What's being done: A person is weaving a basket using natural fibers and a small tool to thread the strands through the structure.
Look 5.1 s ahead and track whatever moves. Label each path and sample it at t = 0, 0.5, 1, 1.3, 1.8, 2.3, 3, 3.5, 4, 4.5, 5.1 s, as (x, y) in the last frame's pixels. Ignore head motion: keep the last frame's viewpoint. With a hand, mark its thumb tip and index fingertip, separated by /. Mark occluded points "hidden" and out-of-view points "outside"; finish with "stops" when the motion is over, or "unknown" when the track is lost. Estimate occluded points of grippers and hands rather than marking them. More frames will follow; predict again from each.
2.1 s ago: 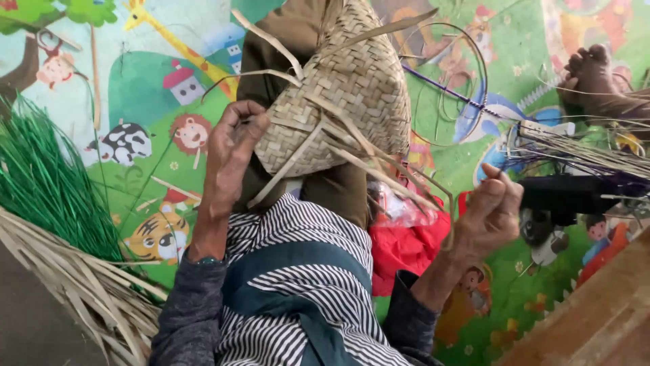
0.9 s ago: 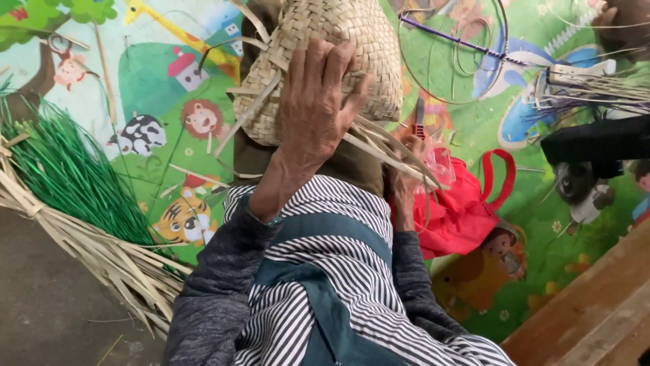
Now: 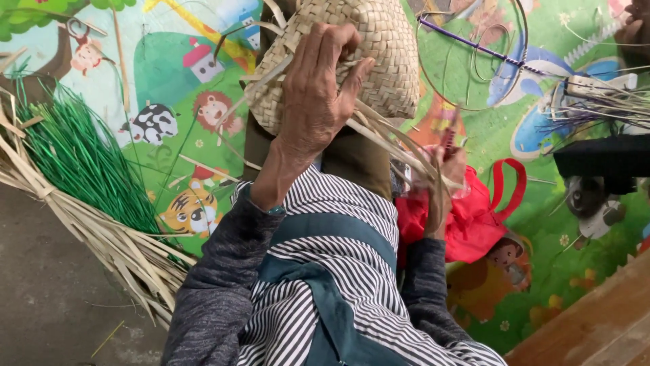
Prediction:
woven straw basket: (340, 63) (347, 49) (361, 50) (355, 51) outside outside (95, 43) (80, 36) (63, 31) (56, 28) outside
red-handled knife: (449, 134) (567, 128) (519, 100) (573, 110) outside (223, 77) (66, 98) (70, 106) (74, 107) (87, 103) (94, 79)
thin metal threading tool: hidden hidden hidden (521, 164) (567, 200) hidden hidden hidden hidden hidden hidden
left hand: (368, 61)/(359, 50) (371, 34)/(369, 33) outside (391, 33)/(405, 13) outside unknown
right hand: (446, 148)/(454, 149) (532, 143)/(540, 125) (462, 146)/(456, 119) (511, 151)/(492, 135) (551, 176)/(533, 137) (301, 106)/(284, 79) (156, 103)/(179, 127) (141, 120)/(157, 129) (144, 123)/(157, 122) (153, 126)/(164, 114) (157, 106)/(167, 98)

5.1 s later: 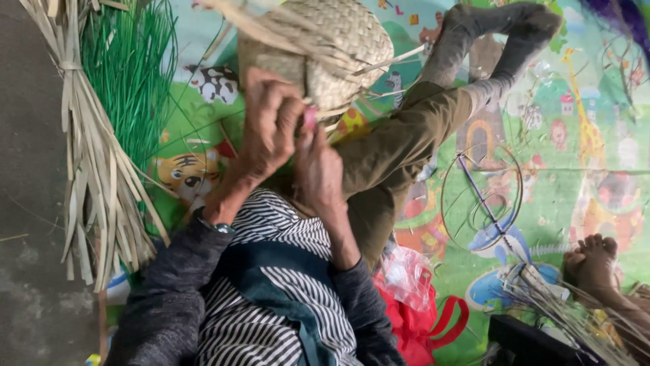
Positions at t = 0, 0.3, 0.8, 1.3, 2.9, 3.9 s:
woven straw basket: (315, 56) (353, 63) (329, 68) (539, 68) (463, 183) (393, 129)
red-handled knife: (308, 108) (334, 137) (450, 253) (442, 274) stops
left hand: (300, 101)/(300, 99) (282, 117)/(286, 78) (406, 83)/(398, 79) outside (403, 181)/(402, 149) (301, 130)/(308, 94)
right hand: (303, 137)/(308, 134) (336, 169)/(330, 162) (441, 256)/(433, 264) (527, 286)/(521, 282) outside (474, 182)/(499, 190)

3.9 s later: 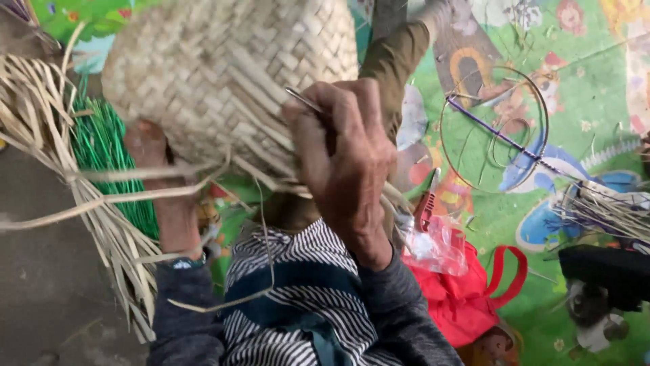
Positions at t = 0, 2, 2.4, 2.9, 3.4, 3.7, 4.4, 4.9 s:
woven straw basket: (234, 86) (332, 121) (370, 150) (367, 143) (364, 150) stops
thin metal threading tool: (305, 101) hidden (444, 134) (429, 155) (415, 173) (392, 167) stops
left hand: (149, 128)/(161, 92) (306, 99)/(301, 94) (384, 105)/(370, 103) (375, 109)/(381, 106) (379, 121)/(381, 105) (379, 127)/(372, 110) (380, 126)/(373, 114) (378, 132)/(375, 104)

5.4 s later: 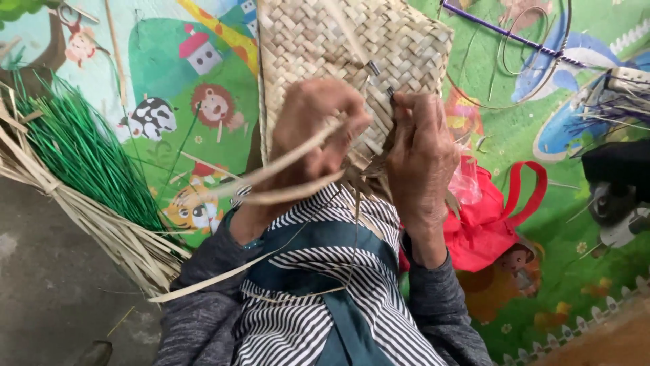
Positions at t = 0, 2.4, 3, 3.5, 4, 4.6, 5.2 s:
woven straw basket: (350, 81) (357, 91) (357, 92) (358, 93) (363, 97) (372, 100) (358, 100)
thin metal threading tool: (389, 91) (391, 111) (395, 112) (399, 106) (402, 112) (417, 108) (439, 102)
left hand: (369, 120)/(361, 115) (336, 19)/(386, 14) (303, 4)/outside (346, 30)/(362, 25) (388, 45)/(369, 27) (397, 61)/(379, 57) (389, 44)/(370, 42)
right hand: (400, 109)/(401, 105) (376, 122)/(409, 130) (374, 118)/(415, 135) (402, 121)/(413, 120) (394, 112)/(421, 137) (421, 115)/(430, 103) (404, 121)/(449, 95)

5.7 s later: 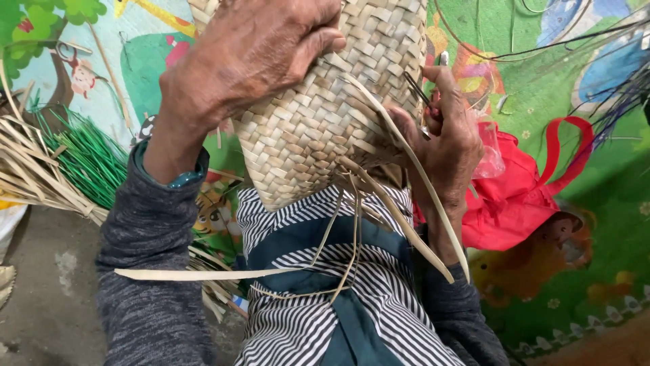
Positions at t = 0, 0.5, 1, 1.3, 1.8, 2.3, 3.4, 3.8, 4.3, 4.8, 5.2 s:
woven straw basket: (320, 97) (322, 94) (310, 91) (305, 89) (305, 94) (303, 96) (299, 109) (309, 107) (305, 103) (280, 87) (278, 84)
thin metal threading tool: (417, 88) (418, 88) (383, 118) (360, 138) (360, 138) (360, 144) (349, 159) (370, 168) (403, 141) (371, 127) (345, 116)
left hand: (337, 39)/(320, 30) (359, 50)/(348, 38) (369, 131)/(309, 35) (348, 153)/(298, 69) (339, 148)/(335, 93) (340, 150)/(337, 120) (242, 108)/(261, 88) (252, 86)/(269, 76) (238, 99)/(244, 79) (251, 131)/(238, 102) (241, 111)/(226, 100)
right hand: (383, 112)/(426, 73) (386, 109)/(428, 72) (364, 134)/(354, 125) (368, 103)/(360, 107) (385, 103)/(353, 107) (364, 107)/(358, 101) (350, 112)/(343, 96) (367, 116)/(357, 106) (396, 103)/(397, 91) (357, 123)/(378, 121) (341, 120)/(349, 138)

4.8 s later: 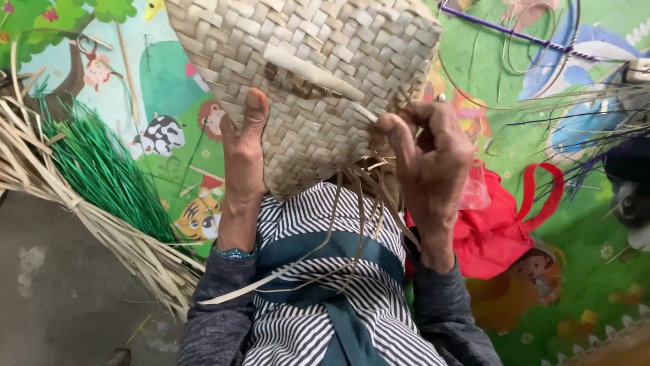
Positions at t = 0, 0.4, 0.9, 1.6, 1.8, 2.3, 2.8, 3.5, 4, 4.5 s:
woven straw basket: (310, 81) (310, 78) (296, 81) (315, 74) (340, 73) (341, 102) (353, 91) (339, 98) (315, 114) (317, 114)
thin metal threading tool: (396, 126) (373, 113) hidden hidden hidden hidden hidden hidden (385, 189) (484, 142)
left hand: (270, 123)/(263, 92) (271, 99)/(252, 89) (216, 70)/(216, 61) (237, 39)/(245, 41) (320, 79)/(231, 24) (373, 94)/(390, 54) (395, 32)/(421, 5) (373, 61)/(402, 46) (362, 69)/(376, 35) (355, 70)/(374, 43)
right hand: (383, 121)/(403, 122) (369, 117)/(374, 134) (426, 138)/(425, 136) (509, 174)/(500, 171) outside/(637, 241) (450, 28)/outside (383, 138)/(434, 102) (389, 194)/(391, 174) (390, 197)/(386, 178) (496, 168)/(499, 139)

